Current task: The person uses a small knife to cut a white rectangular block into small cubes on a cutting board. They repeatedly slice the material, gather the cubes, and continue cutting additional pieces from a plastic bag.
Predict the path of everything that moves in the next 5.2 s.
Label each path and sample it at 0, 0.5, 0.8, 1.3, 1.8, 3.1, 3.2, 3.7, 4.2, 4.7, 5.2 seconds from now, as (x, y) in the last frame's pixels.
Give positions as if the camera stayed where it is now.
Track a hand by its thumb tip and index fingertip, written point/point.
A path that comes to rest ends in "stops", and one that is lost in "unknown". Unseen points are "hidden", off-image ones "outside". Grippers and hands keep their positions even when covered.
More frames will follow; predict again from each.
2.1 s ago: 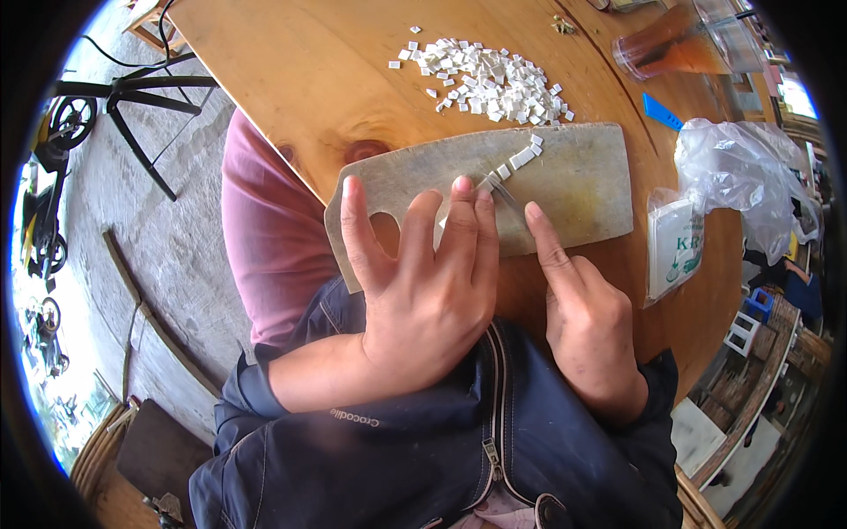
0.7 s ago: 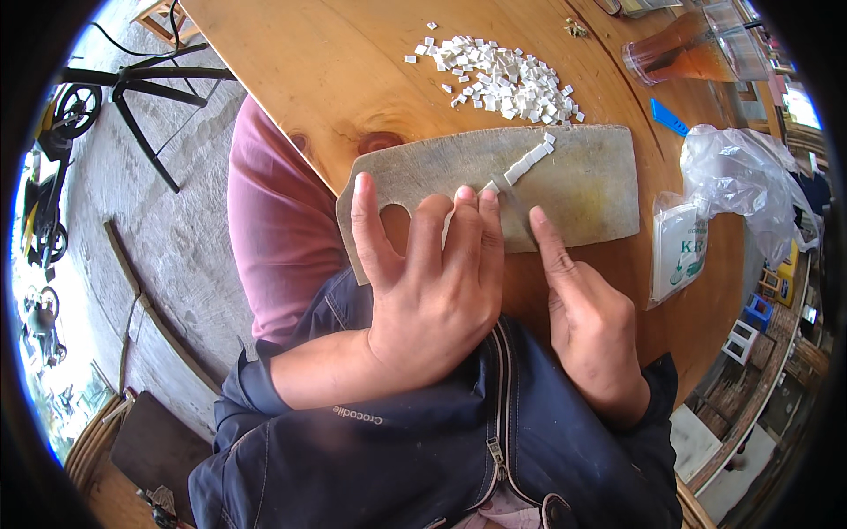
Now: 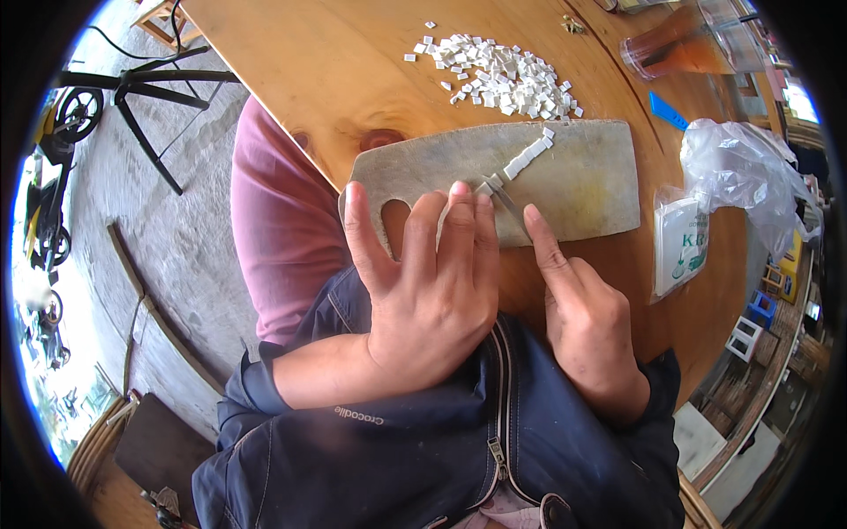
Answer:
small knife with blue handle: (523, 221) (512, 221) (526, 224) (510, 221) (511, 227) (492, 223) (503, 232) (491, 228) (579, 150) (580, 228) (591, 252)
narrow white strip: (483, 190) (480, 196) (478, 196) (480, 196) (478, 200) (465, 204) hidden hidden hidden hidden hidden
row of small white pieces: (529, 155) (529, 155) (529, 155) (529, 155) (529, 155) (529, 155) (529, 155) (529, 155) (545, 112) hidden hidden
left hand: (463, 251)/(471, 201) (469, 252)/(470, 206) (458, 258)/(467, 207) (467, 261)/(465, 210) (455, 269)/(463, 212) (444, 268)/(452, 219) (445, 264)/(447, 218) (408, 247)/(433, 211) (413, 236)/(434, 208) (519, 172)/(563, 164) (660, 195)/(660, 199)
right hand: (552, 288)/(527, 209) (543, 293)/(516, 213) (553, 292)/(531, 210) (539, 294)/(512, 217) (542, 302)/(517, 223) (532, 299)/(499, 222) (539, 297)/(509, 221) (540, 279)/(500, 214) (601, 182)/(579, 125) (585, 249)/(580, 199) (572, 239)/(572, 183)

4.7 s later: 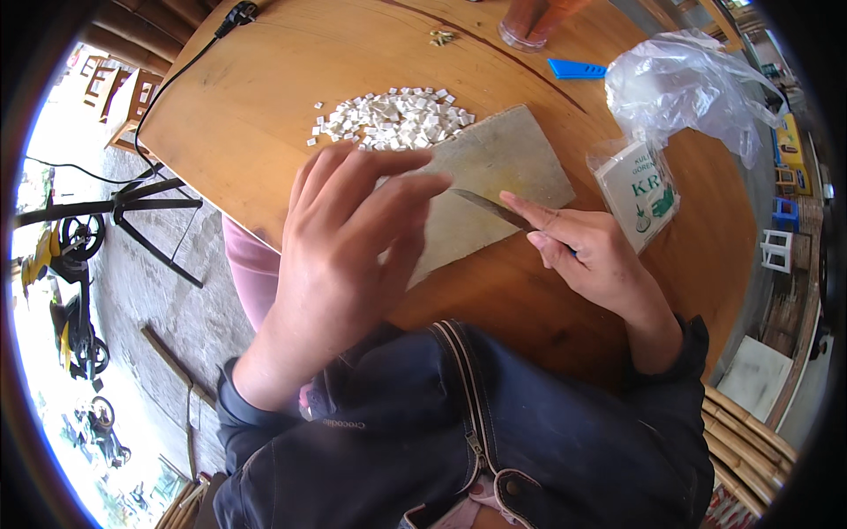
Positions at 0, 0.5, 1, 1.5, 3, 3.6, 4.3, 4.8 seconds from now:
small knife with blue handle: (519, 221) (541, 239) (542, 240) hidden (512, 216) stops
clear packet with green print: (637, 193) (640, 198) (645, 206) (641, 204) (650, 225) (634, 204) (656, 247) (651, 240)
left hand: (412, 204)/(441, 183) (605, 153)/(611, 156) (603, 168)/(600, 155) (614, 180)/(626, 166) (640, 197)/(624, 193) (624, 144)/(644, 126) (638, 211)/(646, 186) (625, 207)/(629, 167)
right hand: (532, 238)/(506, 195) (517, 233)/(493, 184) (517, 228)/(510, 209) (506, 228)/(494, 205) (510, 239)/(493, 203) (632, 202)/(678, 156) (681, 233)/(685, 198) (646, 245)/(670, 212)

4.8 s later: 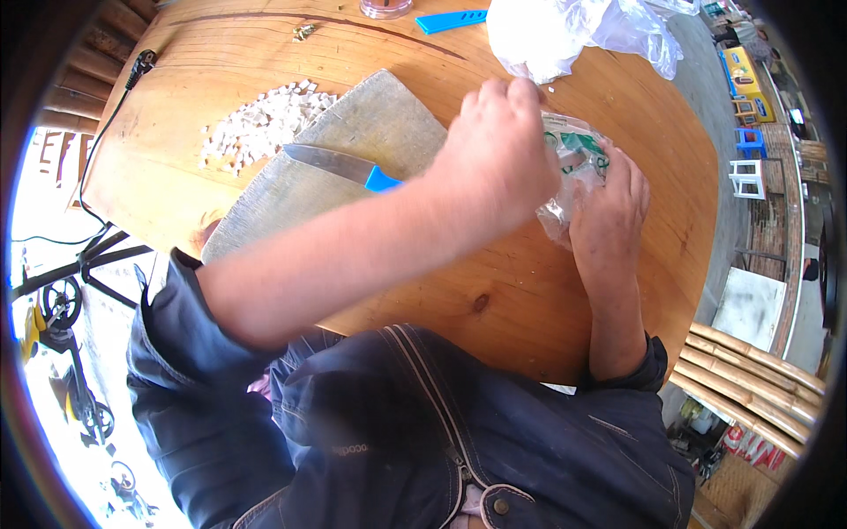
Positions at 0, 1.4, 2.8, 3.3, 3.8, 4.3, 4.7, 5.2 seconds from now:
small knife with blue handle: (373, 176) (373, 176) (373, 176) (373, 176) (387, 157) (418, 163) (436, 176) (433, 163)
flat white rectangular sheet: hidden hidden hidden hidden (295, 199) (302, 196) (278, 204) (265, 233)
left hand: (529, 145)/(526, 103) (507, 118)/(524, 116) (231, 191)/(272, 150) (246, 245)/(252, 216) (272, 231)/(267, 204) (310, 210)/(287, 188) (267, 212)/(254, 198) (253, 224)/(245, 212)
right hand: (579, 186)/(597, 144) (545, 178)/(563, 148) (593, 199)/(593, 163) (522, 232)/(543, 218) (373, 166)/(355, 124) (417, 172)/(419, 155) (432, 167)/(425, 142) (421, 181)/(412, 145)

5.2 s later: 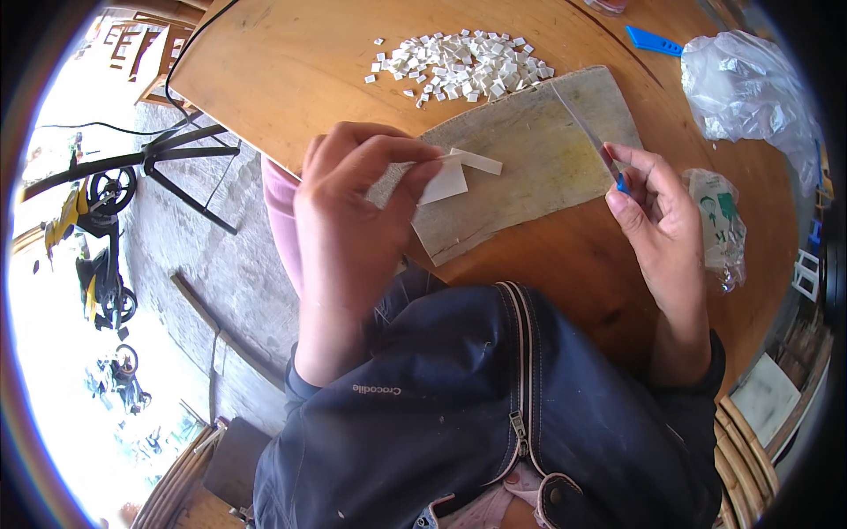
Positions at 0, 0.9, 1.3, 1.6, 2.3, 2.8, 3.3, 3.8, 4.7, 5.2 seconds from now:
small knife with blue handle: (613, 172) (583, 201) (571, 195) (568, 195) (576, 191) (565, 197) (567, 196) (558, 199) (560, 198) (566, 192)
narrow white strip: (476, 161) (530, 154) (529, 156) (528, 157) (529, 153) (529, 156) stops
left hand: (424, 166)/(419, 149) (508, 201)/(531, 165) (506, 205)/(533, 161) (506, 205)/(532, 163) (504, 211)/(521, 161) (509, 216)/(517, 165) (501, 214)/(521, 168) (507, 215)/(519, 172) (499, 218)/(510, 180) (501, 214)/(515, 182)
right hand: (609, 189)/(606, 149) (604, 236)/(582, 163) (594, 262)/(572, 173) (590, 265)/(569, 177) (601, 267)/(581, 178) (596, 264)/(569, 184) (595, 268)/(575, 179) (586, 268)/(562, 185) (590, 269)/(561, 181) (611, 258)/(568, 183)

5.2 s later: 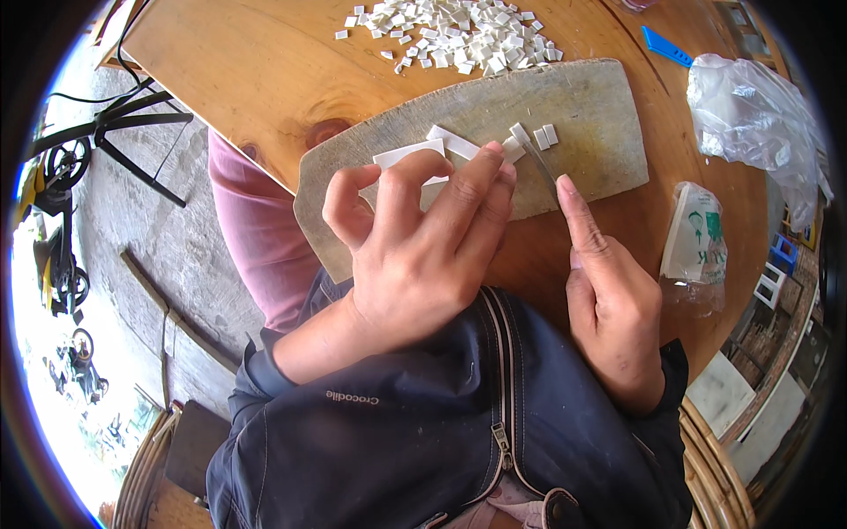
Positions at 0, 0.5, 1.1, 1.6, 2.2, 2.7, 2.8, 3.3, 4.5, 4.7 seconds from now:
small knife with blue handle: (555, 190) (557, 187) (543, 191) (551, 193) (533, 186) (564, 199) (536, 210) (620, 195) (625, 200) (627, 194)
left hand: (477, 206)/(499, 174) (476, 207)/(500, 172) (475, 208)/(497, 169) (479, 207)/(498, 168) (481, 210)/(492, 171) (471, 202)/(494, 162) (461, 188)/(487, 155) (508, 146)/(529, 110) (514, 187)/(550, 161) (511, 191)/(547, 161)
right hand: (593, 265)/(561, 183) (583, 260)/(564, 172) (583, 262)/(550, 181) (588, 255)/(557, 178) (566, 263)/(538, 179) (585, 251)/(564, 174) (583, 261)/(549, 189) (630, 222)/(618, 150) (638, 232)/(622, 163) (641, 218)/(625, 158)

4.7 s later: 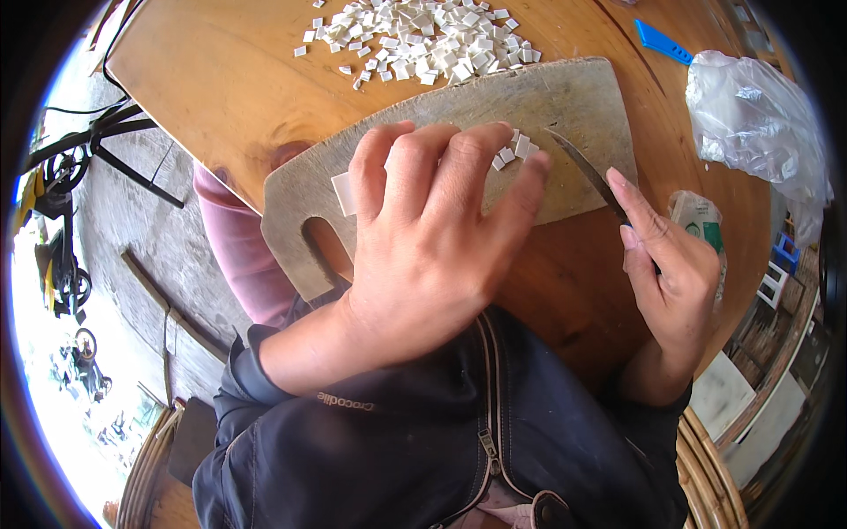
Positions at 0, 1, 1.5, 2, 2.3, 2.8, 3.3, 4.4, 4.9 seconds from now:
small knife with blue handle: (615, 206) (593, 221) (590, 209) (604, 222) (596, 222) (586, 239) (578, 234) (572, 244) (572, 242)
left hand: (488, 205)/(525, 174) (484, 214)/(523, 176) (486, 214)/(523, 176) (490, 212)/(522, 172) (492, 219)/(522, 177) (479, 223)/(504, 185) (502, 229)/(506, 183) (506, 229)/(508, 181) (497, 223)/(511, 185)
right hand: (631, 230)/(613, 168) (621, 260)/(594, 192) (628, 265)/(593, 195) (626, 263)/(603, 194) (624, 260)/(597, 196) (611, 286)/(593, 204) (604, 285)/(584, 209) (591, 300)/(580, 213) (590, 299)/(581, 212)

